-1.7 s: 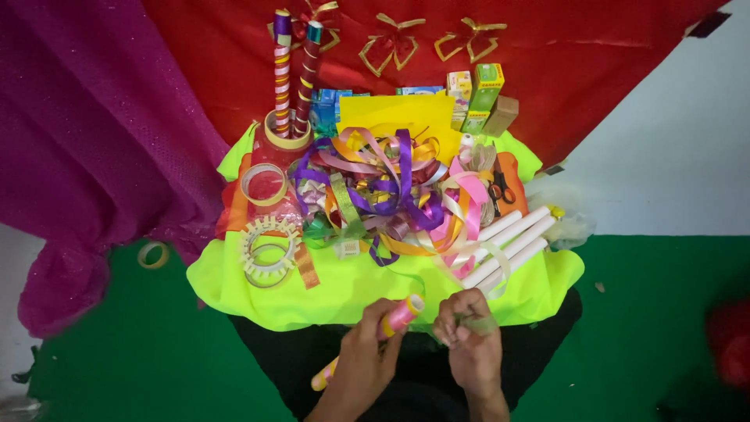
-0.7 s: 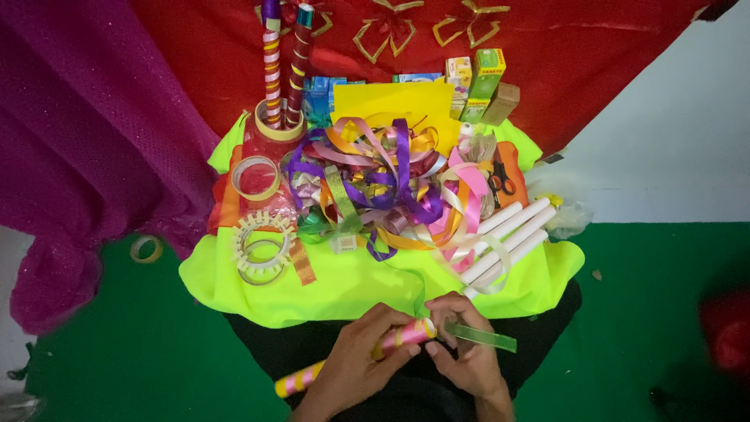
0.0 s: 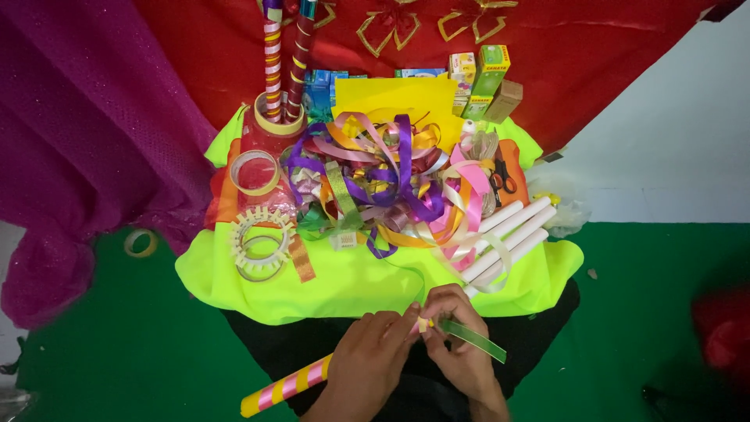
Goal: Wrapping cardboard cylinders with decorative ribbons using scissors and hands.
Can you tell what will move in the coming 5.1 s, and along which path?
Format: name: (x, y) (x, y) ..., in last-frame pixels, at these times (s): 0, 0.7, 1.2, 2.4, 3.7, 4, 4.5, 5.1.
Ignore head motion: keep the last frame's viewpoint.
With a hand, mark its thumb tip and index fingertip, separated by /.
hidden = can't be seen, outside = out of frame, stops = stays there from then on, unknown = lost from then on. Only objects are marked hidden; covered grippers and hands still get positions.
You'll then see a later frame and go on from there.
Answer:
yellow tube wrapped with pink ribbon: (340, 363) (338, 363) (290, 370) (291, 374) (363, 369) (364, 359) (350, 370) (346, 370)
sheer green ribbon: (451, 327) (456, 323) (441, 339) (401, 347) (407, 345) (401, 344) stops
left hand: (413, 340)/(415, 309) (411, 340)/(416, 312) (353, 335)/(353, 303) (342, 344)/(331, 312) (383, 379)/(388, 359) (392, 365)/(389, 346) stops
right hand: (425, 337)/(424, 318) (425, 320)/(426, 320) (414, 336)/(413, 327) (413, 355)/(404, 344) (415, 344)/(408, 338) (407, 354)/(408, 336) (405, 360)/(409, 347) (402, 357)/(404, 344)

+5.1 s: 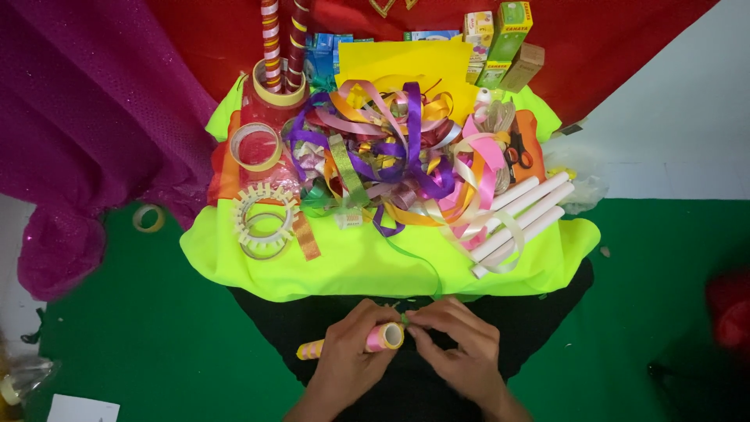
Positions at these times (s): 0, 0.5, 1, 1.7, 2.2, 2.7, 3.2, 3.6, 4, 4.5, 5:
yellow tube wrapped with pink ribbon: (352, 343) (353, 343) (358, 345) (365, 342) (365, 336) (367, 332) (348, 334) (347, 352) (352, 349) stops
sheer green ribbon: (405, 319) (407, 322) (410, 322) (409, 324) (411, 324) (408, 318) (425, 324) (426, 314) (434, 308) stops
left hand: (398, 343)/(397, 325) (398, 343)/(404, 314) (402, 337)/(399, 321) (400, 337)/(395, 328) (399, 330)/(395, 327) (401, 327)/(395, 325) (407, 327)/(395, 293) (415, 324)/(405, 295) (420, 322)/(410, 297) (411, 324)/(407, 288) (414, 327)/(409, 291)
right hand: (409, 332)/(411, 319) (411, 335)/(415, 327) (411, 332)/(412, 327) (419, 326)/(413, 316) (405, 334)/(405, 322) (407, 323)/(408, 319) (425, 330)/(426, 322) (420, 325)/(422, 316) (424, 320)/(430, 314) (433, 318)/(438, 315) (427, 319)/(431, 313)

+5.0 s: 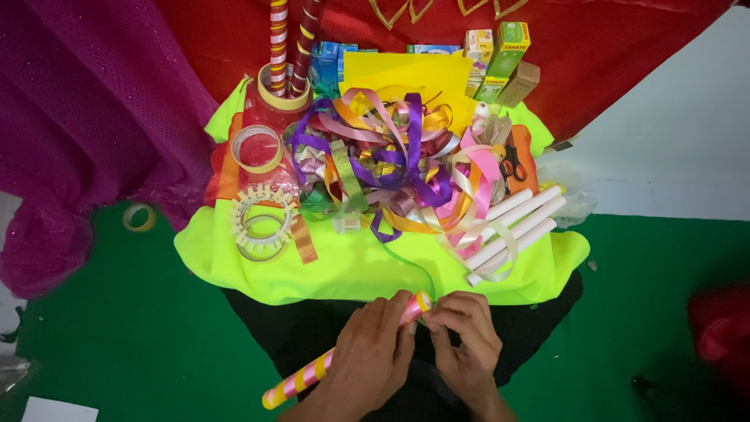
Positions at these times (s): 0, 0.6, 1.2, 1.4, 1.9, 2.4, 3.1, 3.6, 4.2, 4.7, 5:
yellow tube wrapped with pink ribbon: (348, 351) (372, 354) (385, 322) (357, 336) (350, 346) (349, 342) (347, 354) (348, 357) (346, 356) stops
sheer green ribbon: (429, 314) (428, 324) (431, 326) (431, 328) (421, 338) (426, 333) (442, 313) (442, 314) (438, 312) stops
left hand: (410, 332)/(406, 296) (388, 303)/(409, 300) (405, 318)/(410, 300) (412, 331)/(410, 302) (410, 339)/(414, 308) (408, 333)/(417, 301) (414, 335)/(416, 297) (424, 338)/(415, 303) (419, 331)/(409, 309) (421, 337)/(410, 313) (423, 336)/(415, 312)
right hand: (423, 323)/(427, 317) (428, 329)/(430, 325) (431, 331)/(433, 327) (432, 334)/(436, 328) (419, 344)/(422, 338) (426, 335)/(432, 332) (430, 322)/(440, 324) (429, 325)/(438, 325) (430, 322)/(437, 323) (428, 332)/(433, 320) (429, 333)/(434, 321)

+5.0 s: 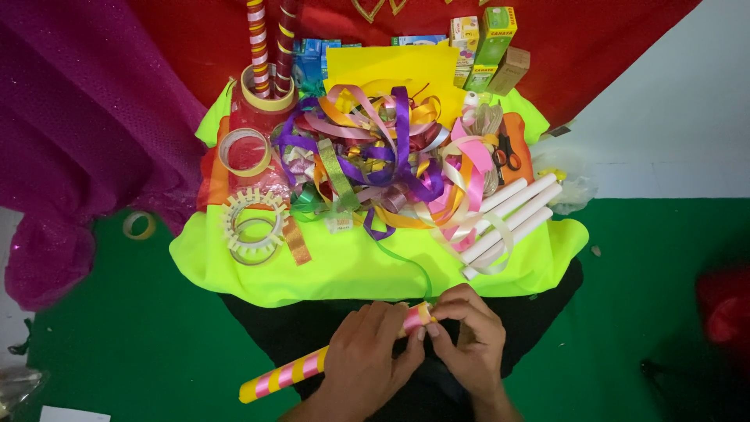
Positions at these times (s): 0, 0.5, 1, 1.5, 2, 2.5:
left hand: (419, 334)/(409, 310) (417, 329)/(413, 303) (412, 324)/(408, 302) (415, 322)/(413, 301) (411, 314)/(411, 299) (410, 314)/(406, 295)
right hand: (426, 330)/(430, 318) (432, 324)/(429, 316) (425, 321)/(425, 313) (424, 315)/(427, 314) (426, 319)/(424, 308) (425, 313)/(423, 300)

